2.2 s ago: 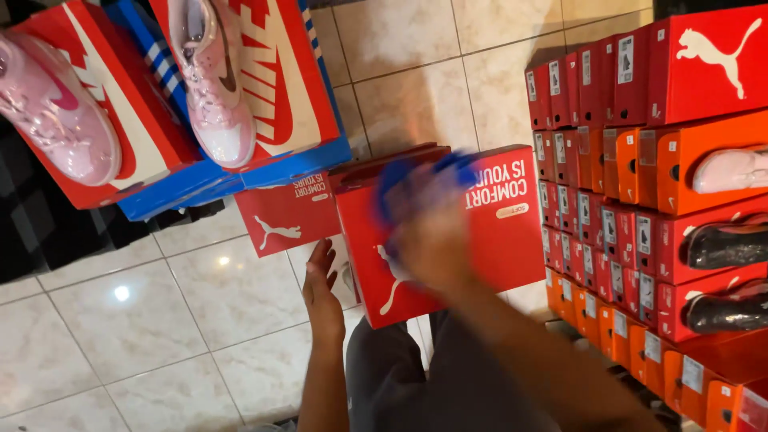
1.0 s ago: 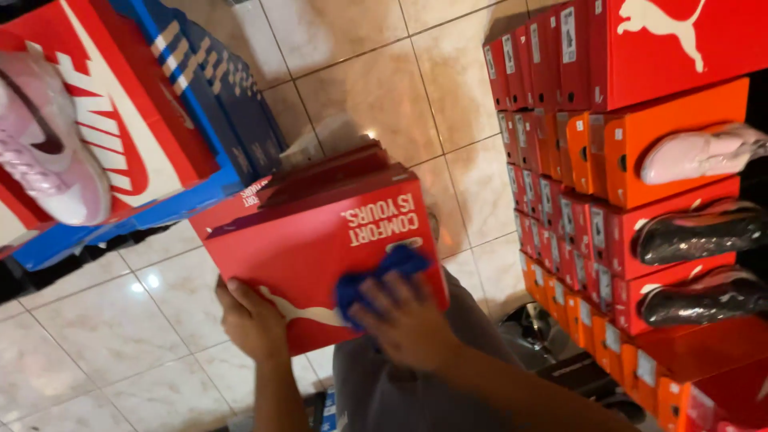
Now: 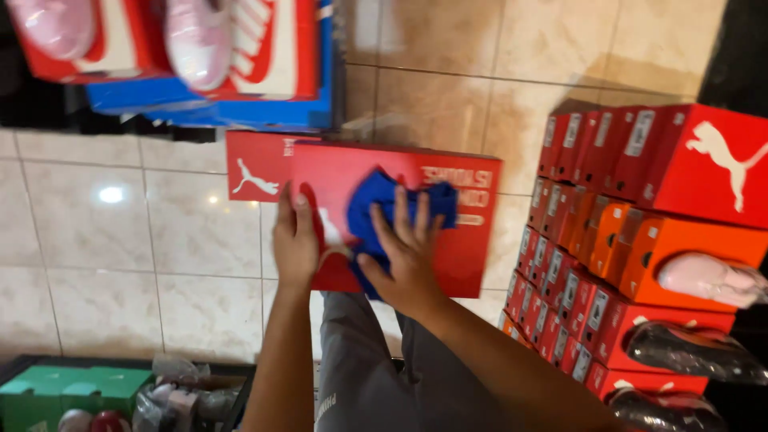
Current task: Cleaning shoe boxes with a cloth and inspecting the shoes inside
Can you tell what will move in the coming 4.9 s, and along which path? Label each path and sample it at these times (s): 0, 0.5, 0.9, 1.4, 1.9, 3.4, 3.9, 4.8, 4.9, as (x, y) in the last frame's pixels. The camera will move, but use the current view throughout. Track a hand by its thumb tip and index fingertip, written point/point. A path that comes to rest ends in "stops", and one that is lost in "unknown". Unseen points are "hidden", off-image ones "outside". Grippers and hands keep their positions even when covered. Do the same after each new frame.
blue cloth: (390, 216) (312, 170) (301, 237) (296, 183) (316, 286) (295, 249) (387, 266) (280, 205) (292, 171)
red Puma shoe box: (390, 222) (404, 195) (411, 191) (403, 192) (375, 219) (391, 185) (364, 196) (374, 217) (378, 220)
left hand: (299, 194)/(288, 182) (331, 186)/(302, 147) (307, 239)/(285, 201) (298, 178)/(283, 145) (298, 291)/(291, 279) (296, 246)/(274, 243) (420, 265)/(391, 258) (366, 265)/(330, 281) (368, 264)/(334, 279)
right hand: (358, 258)/(369, 205) (377, 165)/(394, 114) (366, 165)/(392, 110) (364, 167)/(388, 113) (368, 187)/(381, 138) (357, 174)/(363, 128) (343, 179)/(343, 131) (320, 238)/(285, 239) (314, 204)/(278, 182)

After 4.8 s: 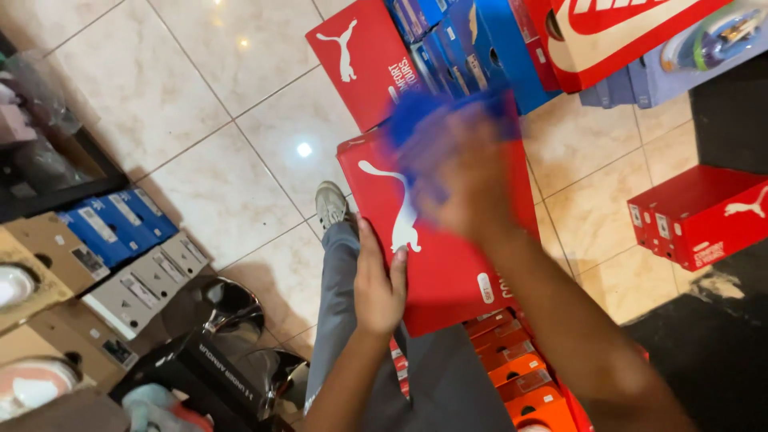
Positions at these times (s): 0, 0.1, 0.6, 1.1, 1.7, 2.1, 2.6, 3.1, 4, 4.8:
blue cloth: (438, 132) (489, 135) (611, 280) (295, 384) (281, 391) (309, 390) (320, 395) (273, 376) outside (471, 370)
red Puma shoe box: (438, 222) (435, 226) (474, 242) (353, 337) (371, 346) (375, 331) (374, 326) (368, 318) (363, 312) (501, 259)
left hand: (404, 254)/(363, 223) (405, 256)/(365, 225) (405, 266)/(373, 232) (230, 422)/(218, 339) outside/(227, 372) (249, 424)/(225, 363) (244, 408)/(224, 348) (236, 424)/(203, 365) outside/(186, 362) (458, 210)/(435, 143)
right hand: (413, 193)/(401, 158) (451, 171)/(471, 122) (616, 285)/(589, 244) (307, 414)/(281, 405) (293, 426)/(265, 414) (326, 423)/(293, 419) (341, 424)/(309, 424) (280, 409)/(252, 385) outside (505, 332)/(497, 305)

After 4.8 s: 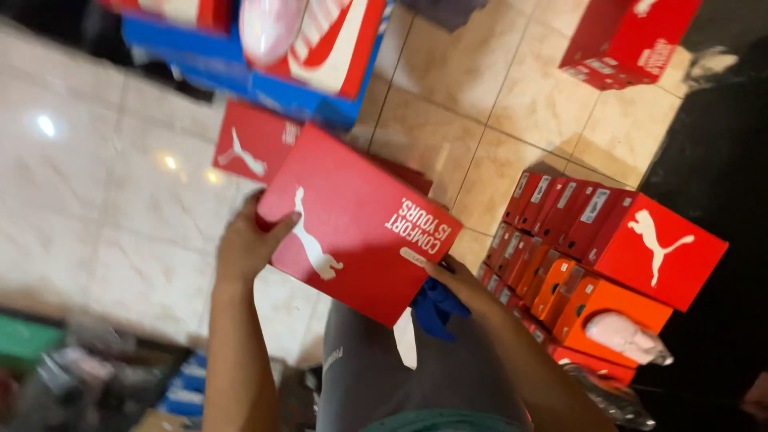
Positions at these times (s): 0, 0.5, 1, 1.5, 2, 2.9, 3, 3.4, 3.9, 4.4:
blue cloth: (438, 307) (515, 316) (618, 347) (688, 292) (627, 205) (618, 137) (625, 127) (618, 114) (635, 113) (736, 151)
red Puma shoe box: (358, 224) (385, 184) (466, 147) (561, 113) (566, 121) (583, 117) (589, 106) (593, 89) outside outside
left hand: (301, 221)/(265, 199) (378, 160)/(354, 141) (643, 87)/(589, 61) (631, 160)/(605, 140) (675, 117)/(671, 78) (643, 91)/(620, 71) (641, 85)/(628, 65) (657, 61)/(630, 51) (630, 64)/(618, 59) (622, 35)/(610, 44)
right hand: (420, 263)/(429, 249) (531, 274)/(505, 241) (669, 304)/(637, 267) (748, 271)/(721, 243) (671, 199)/(632, 190) (639, 125)/(630, 131) (644, 120)/(636, 126) (639, 106)/(633, 112) (657, 115)/(645, 107) outside/(760, 117)

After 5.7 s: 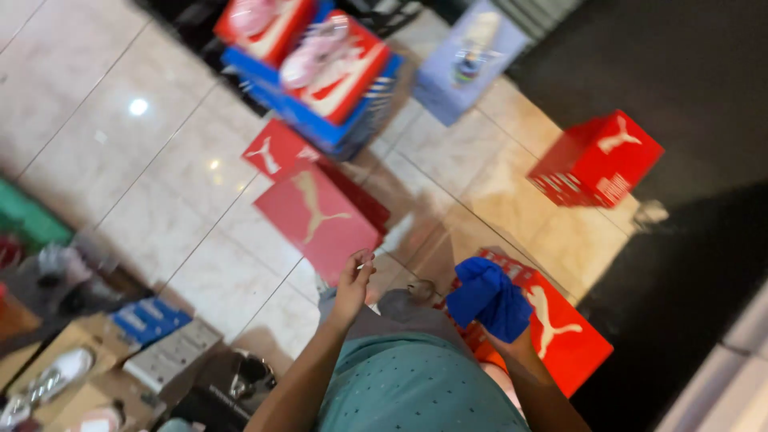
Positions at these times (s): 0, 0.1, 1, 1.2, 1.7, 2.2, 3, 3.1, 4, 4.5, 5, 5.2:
blue cloth: (490, 299) (446, 282) (226, 203) (254, 184) (285, 181) (307, 172) (272, 165) (273, 187) (377, 232) (378, 189) (415, 186) (398, 171)
red Puma shoe box: (280, 149) (280, 149) (280, 149) (280, 149) (301, 132) (295, 146) (250, 110) (243, 119) (358, 183) (362, 157) (372, 140) (374, 144)
left hand: (367, 262)/(365, 252) (331, 267)/(329, 257) (176, 219)/(175, 219) (211, 186)/(210, 186) (285, 146)/(278, 138) (276, 163)/(267, 155) (216, 108)/(215, 100) (205, 107)/(206, 96) (333, 166)/(329, 160) (343, 132)/(346, 124) (355, 138)/(353, 121) (354, 141)/(353, 121)
right hand: (480, 278)/(455, 265) (440, 270)/(418, 259) (236, 187)/(240, 189) (264, 172)/(271, 176) (290, 168)/(299, 175) (315, 160)/(320, 167) (280, 156)/(282, 161) (282, 176)/(289, 180) (383, 219)/(398, 224) (353, 175)/(374, 166) (407, 177)/(424, 173) (396, 151)/(395, 156)

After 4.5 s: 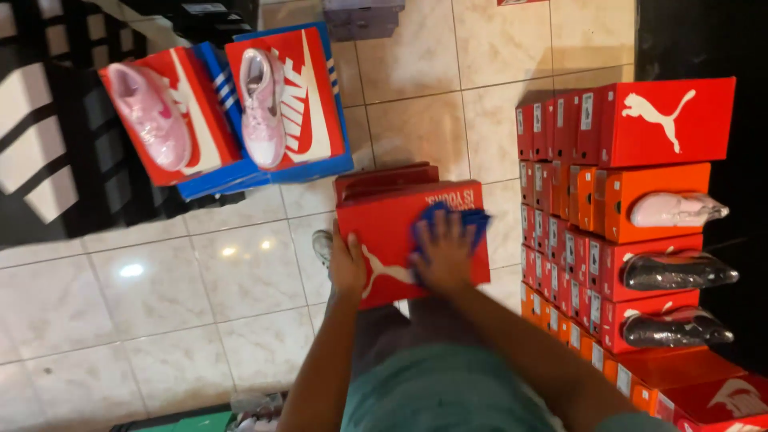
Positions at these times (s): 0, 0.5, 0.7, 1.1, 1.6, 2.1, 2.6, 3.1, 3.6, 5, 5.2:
blue cloth: (446, 238) (469, 188) (431, 190) (440, 164) (371, 181) (415, 172) (482, 161) (463, 150) (421, 208) (349, 209) (457, 185)
red Puma shoe box: (410, 244) (379, 198) (388, 194) (402, 160) (414, 143) (417, 144) (418, 160) (417, 175) (407, 183) (400, 186) (399, 191)
left hand: (351, 233)/(336, 217) (365, 221)/(336, 203) (367, 224)/(337, 205) (360, 215)/(333, 199) (363, 226)/(340, 206) (363, 228)/(341, 211) (356, 227)/(334, 212) (357, 213)/(330, 199) (354, 204)/(328, 191) (304, 183)/(307, 179) (321, 188)/(306, 170)
right hand: (408, 253)/(414, 221) (448, 188)/(457, 163) (404, 175)/(404, 176) (406, 161)/(405, 164) (357, 173)/(350, 171) (397, 170)/(395, 173) (464, 151)/(458, 146) (418, 187)/(405, 171) (415, 247)/(413, 228) (335, 229)/(336, 196) (419, 200)/(442, 169)

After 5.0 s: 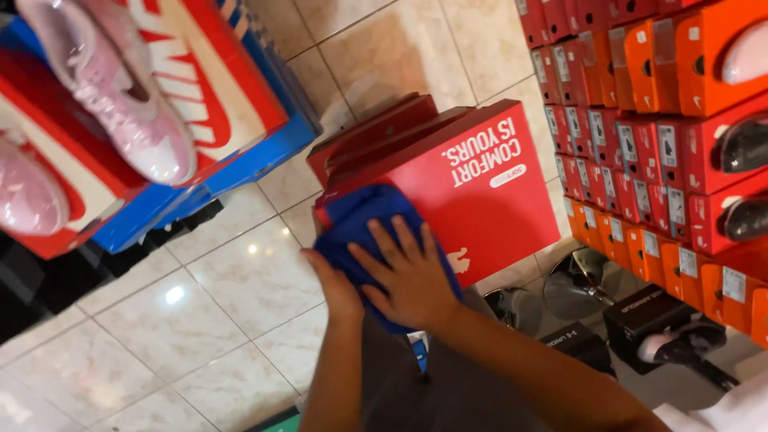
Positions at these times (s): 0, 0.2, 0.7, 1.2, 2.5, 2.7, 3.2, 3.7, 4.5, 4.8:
blue cloth: (378, 246) (515, 170) (508, 179) (530, 199) (535, 261) (539, 254) (525, 260) (456, 387) (313, 294) (289, 277)
red Puma shoe box: (442, 206) (437, 213) (418, 224) (410, 218) (436, 230) (439, 232) (449, 227) (471, 247) (418, 245) (411, 246)
left hand: (310, 234)/(314, 216) (334, 234)/(309, 209) (362, 220)/(319, 202) (351, 223)/(313, 207) (405, 168)/(390, 177) (411, 167)/(394, 177) (424, 166)/(394, 178) (444, 206)/(421, 172) (333, 317)/(316, 289) (316, 312)/(300, 281)
right hand: (367, 277)/(357, 235) (465, 203)/(488, 153) (474, 188)/(514, 125) (514, 202)/(518, 155) (508, 259)/(512, 255) (512, 259)/(506, 256) (504, 266)/(501, 261) (481, 415)/(464, 375) (401, 287)/(387, 237) (404, 284)/(386, 235)

